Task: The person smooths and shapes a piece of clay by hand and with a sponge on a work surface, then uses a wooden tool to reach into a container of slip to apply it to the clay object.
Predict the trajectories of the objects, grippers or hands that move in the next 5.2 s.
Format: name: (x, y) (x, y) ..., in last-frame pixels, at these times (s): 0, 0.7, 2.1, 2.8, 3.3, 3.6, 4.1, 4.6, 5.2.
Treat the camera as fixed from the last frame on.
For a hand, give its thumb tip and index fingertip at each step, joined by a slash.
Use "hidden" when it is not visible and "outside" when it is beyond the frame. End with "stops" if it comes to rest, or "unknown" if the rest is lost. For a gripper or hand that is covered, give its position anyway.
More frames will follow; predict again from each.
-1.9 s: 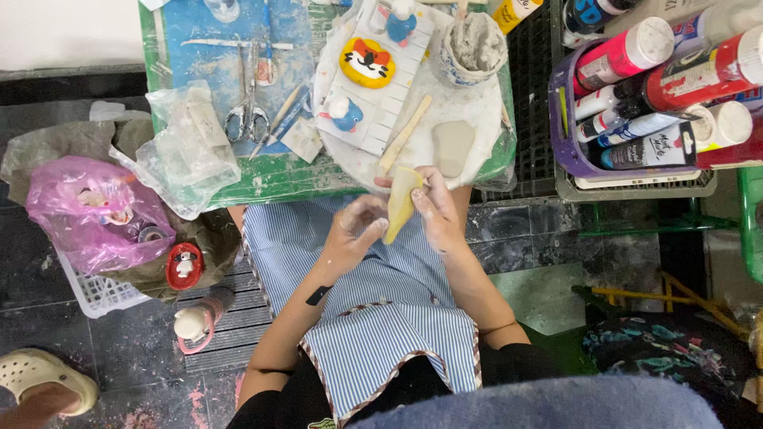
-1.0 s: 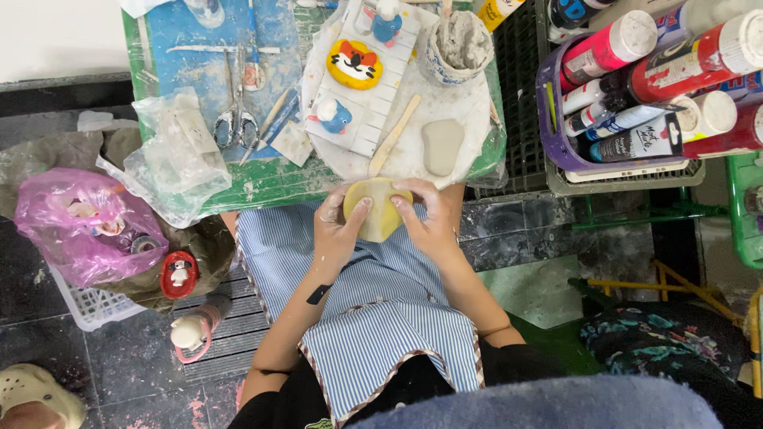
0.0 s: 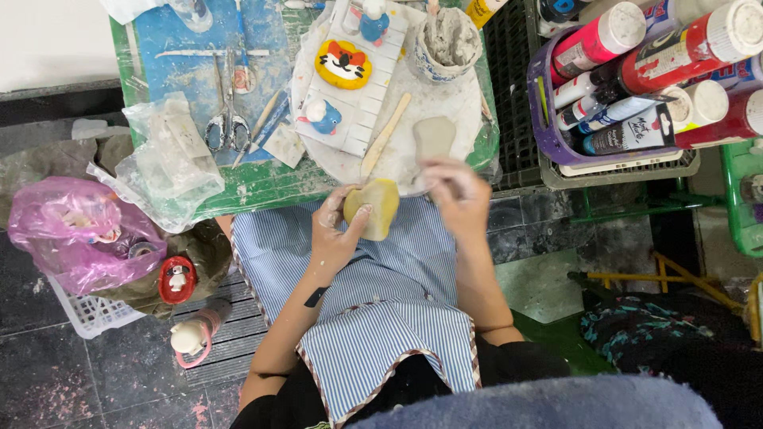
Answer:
yellow clay-smoothing rib: (372, 209) (366, 208) (366, 222) (329, 206) (327, 213) (335, 207) (308, 230) (266, 135) (259, 132)
round white pottery turntable: (385, 99) (388, 101) (387, 98) (384, 103) (397, 108) (394, 110) (395, 111) (382, 87) (397, 92)
left hand: (366, 210)/(360, 188) (359, 205)/(356, 188) (347, 207)/(353, 195) (308, 200)/(312, 176) (303, 204)/(307, 187) (321, 199)/(326, 180) (297, 213)/(296, 194) (255, 120)/(231, 106) (350, 110)/(340, 76)
right hand: (431, 178)/(427, 170) (454, 169)/(458, 139) (473, 178)/(473, 174) (438, 181)/(438, 172) (482, 185)/(480, 177) (493, 184)/(493, 179) (540, 164)/(540, 158) (479, 64)/(480, 54) (383, 118)/(360, 91)

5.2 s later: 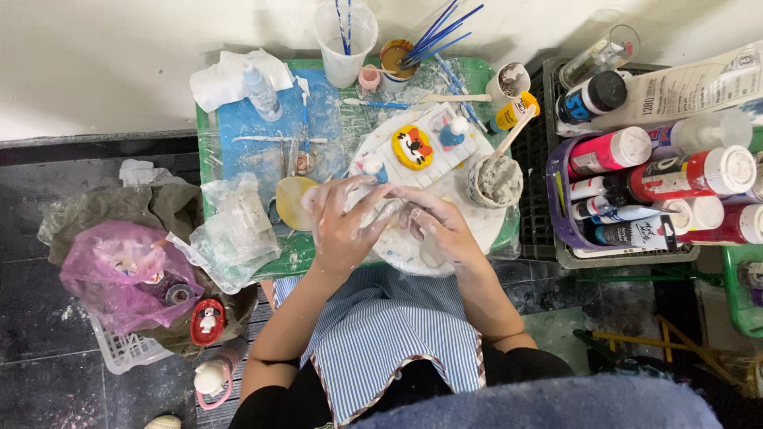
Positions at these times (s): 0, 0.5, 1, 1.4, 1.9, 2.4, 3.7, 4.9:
left hand: (389, 212)/(385, 188) (390, 215)/(387, 200) (406, 225)/(402, 210) (467, 209)/(469, 194) (461, 197)/(472, 176) (458, 194)/(468, 171) (473, 207)/(463, 166) (474, 220)/(462, 178)
right hand: (416, 216)/(397, 191) (415, 226)/(397, 202) (465, 217)/(458, 200) (550, 220)/(553, 208) (542, 224)/(545, 211) (538, 224)/(540, 209) (528, 216)/(548, 185) (509, 230)/(518, 199)

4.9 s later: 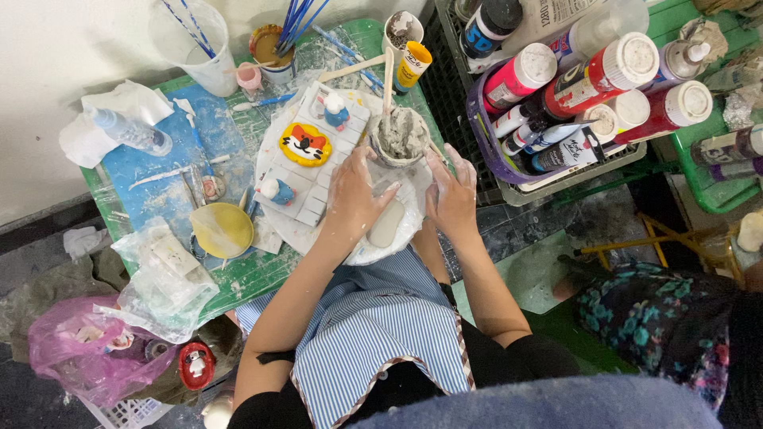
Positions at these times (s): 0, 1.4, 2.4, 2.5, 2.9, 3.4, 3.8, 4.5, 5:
right hand: (436, 185)/(430, 152) (446, 180)/(462, 147) (439, 180)/(451, 154) (435, 183)/(446, 158) (439, 175)/(456, 145) (435, 183)/(433, 152) (454, 163)/(469, 135) (447, 153)/(450, 125) (457, 152)/(469, 129)

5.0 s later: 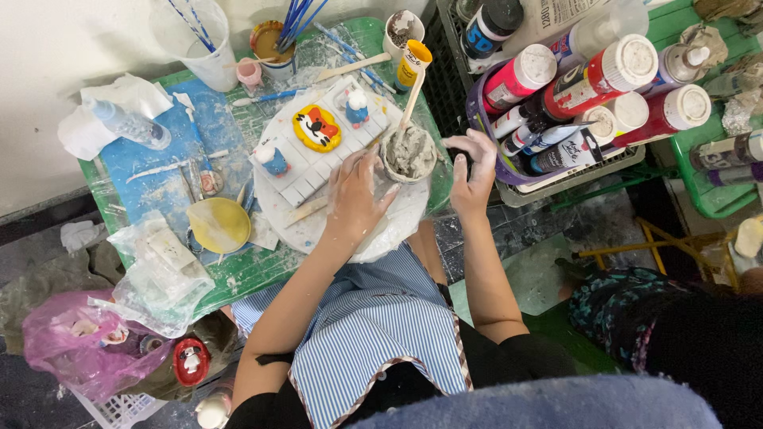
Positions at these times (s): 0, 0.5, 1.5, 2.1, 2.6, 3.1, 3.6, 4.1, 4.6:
left hand: (394, 193)/(374, 148) (395, 193)/(375, 149) (395, 186)/(374, 146) (365, 216)/(347, 180) (364, 218)/(347, 184) (370, 225)/(353, 194) (378, 237)/(368, 210) stops
right hand: (458, 153)/(470, 130) (446, 149)/(451, 120) (472, 157)/(475, 137) (366, 148)/(364, 104) (361, 153)/(357, 113) (420, 133)/(415, 107) (407, 157)/(397, 129) (419, 147)/(415, 114) (413, 156)/(412, 120)

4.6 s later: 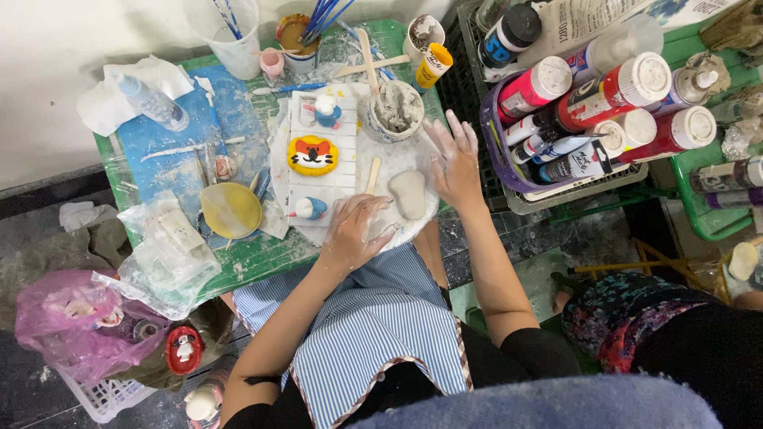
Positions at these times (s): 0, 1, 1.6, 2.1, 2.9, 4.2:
left hand: (393, 232)/(386, 202) (381, 227)/(373, 196) stops
right hand: (435, 156)/(437, 121) (448, 134)/(456, 104) (456, 135)/(465, 103) (430, 127)/(418, 103) (399, 128)/(375, 105) (456, 154)/(458, 109)

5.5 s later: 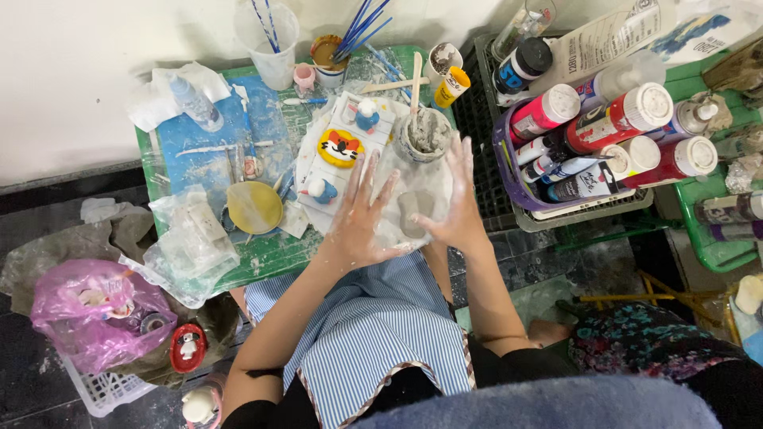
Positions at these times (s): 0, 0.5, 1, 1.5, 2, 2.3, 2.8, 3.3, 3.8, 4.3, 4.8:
left hand: (412, 250)/(395, 173) (396, 233)/(386, 188) (377, 233)/(378, 215) (379, 235)/(383, 211) (387, 232)/(390, 211) (386, 234)/(390, 213) (368, 237)/(368, 221) (337, 227)/(338, 219) (345, 204)/(353, 182) (422, 186)/(397, 139) (426, 176)/(406, 129)
right hand: (412, 210)/(454, 143) (442, 182)/(457, 144) (464, 150)/(456, 128) (463, 155)/(455, 130) (465, 161)/(454, 134) (470, 159)/(459, 134) (475, 157)/(469, 131) (468, 150)/(472, 126) (426, 157)/(429, 150) (468, 122)/(457, 116) (451, 123)/(436, 116)

